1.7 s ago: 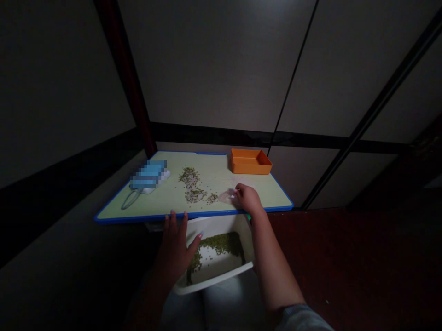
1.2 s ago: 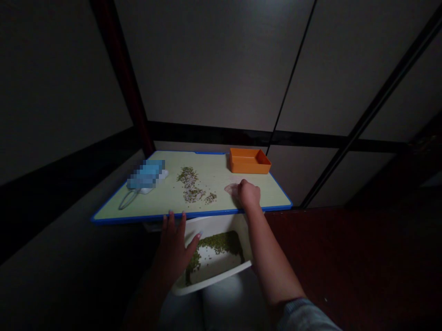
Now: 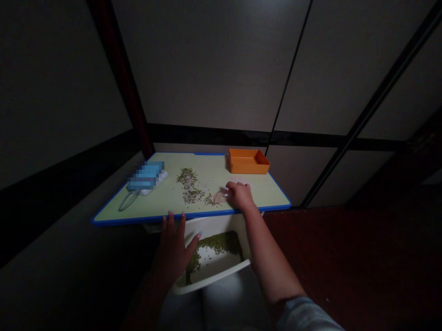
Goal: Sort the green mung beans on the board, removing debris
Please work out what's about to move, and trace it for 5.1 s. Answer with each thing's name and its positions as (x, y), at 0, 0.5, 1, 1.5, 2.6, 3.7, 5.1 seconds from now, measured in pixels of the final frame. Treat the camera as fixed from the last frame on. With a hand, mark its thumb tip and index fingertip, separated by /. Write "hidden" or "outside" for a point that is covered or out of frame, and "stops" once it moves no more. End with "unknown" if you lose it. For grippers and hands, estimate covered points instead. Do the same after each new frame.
right hand: (228, 191)/(227, 191) (235, 192)/(233, 194) (232, 194)/(231, 199) (231, 192)/(230, 196) (234, 190)/(233, 193) (229, 194)/(228, 198) (235, 192)/(235, 193)

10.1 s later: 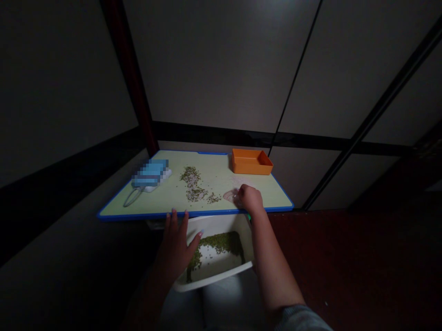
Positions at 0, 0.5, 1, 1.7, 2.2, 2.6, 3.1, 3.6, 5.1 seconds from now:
clear pink plastic scraper: (231, 196) (231, 191) (228, 194) (227, 195) (235, 189) (233, 187) (226, 192) (222, 197) (240, 181)
right hand: (239, 192)/(240, 194) (241, 186)/(241, 189) (236, 190)/(238, 192) (235, 190)/(235, 193) (242, 186)/(243, 189) (242, 184)/(242, 187) (231, 190)/(232, 192) (224, 198)/(223, 198) (253, 179)/(248, 180)

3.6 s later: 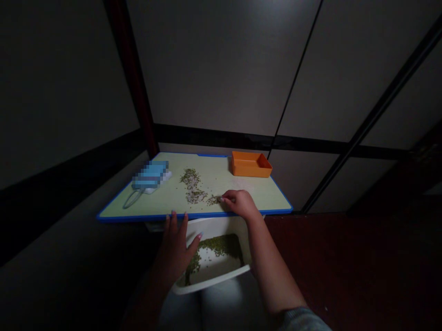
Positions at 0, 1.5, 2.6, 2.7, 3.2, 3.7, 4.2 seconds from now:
clear pink plastic scraper: (222, 200) (239, 183) (201, 206) (201, 205) (207, 199) (214, 196) (223, 188)
right hand: (223, 200)/(222, 200) (253, 181)/(248, 183) (207, 201)/(210, 201) (207, 201)/(210, 201) (215, 199)/(217, 196) (221, 197)/(223, 193) (232, 187)/(233, 189)

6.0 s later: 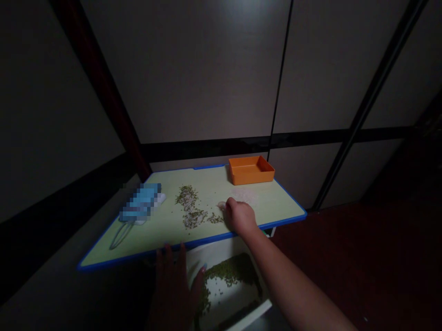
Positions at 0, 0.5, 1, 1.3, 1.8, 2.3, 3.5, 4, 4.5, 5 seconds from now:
clear pink plastic scraper: (222, 206) (223, 207) (217, 195) (215, 186) (204, 196) (210, 209) hidden (219, 211) (218, 213) (221, 210)
left hand: (200, 269)/(184, 246) (204, 271)/(186, 243) (209, 269)/(192, 242) (211, 265)/(193, 241) (208, 263)/(193, 239) (206, 263)/(190, 239) stops
right hand: (227, 206)/(229, 207) (226, 206)/(228, 208) (224, 193)/(224, 194) (219, 182)/(219, 184) (208, 194)/(208, 195) (215, 205)/(213, 208) unknown

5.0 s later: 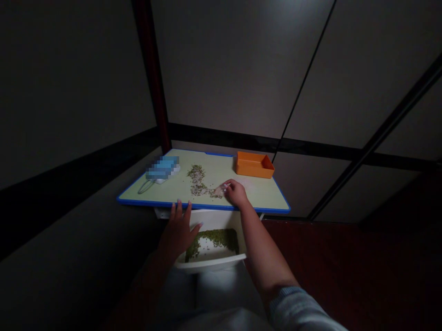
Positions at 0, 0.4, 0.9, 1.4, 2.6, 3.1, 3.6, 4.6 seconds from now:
clear pink plastic scraper: (220, 190) (227, 188) (226, 191) (226, 193) hidden (228, 197) stops

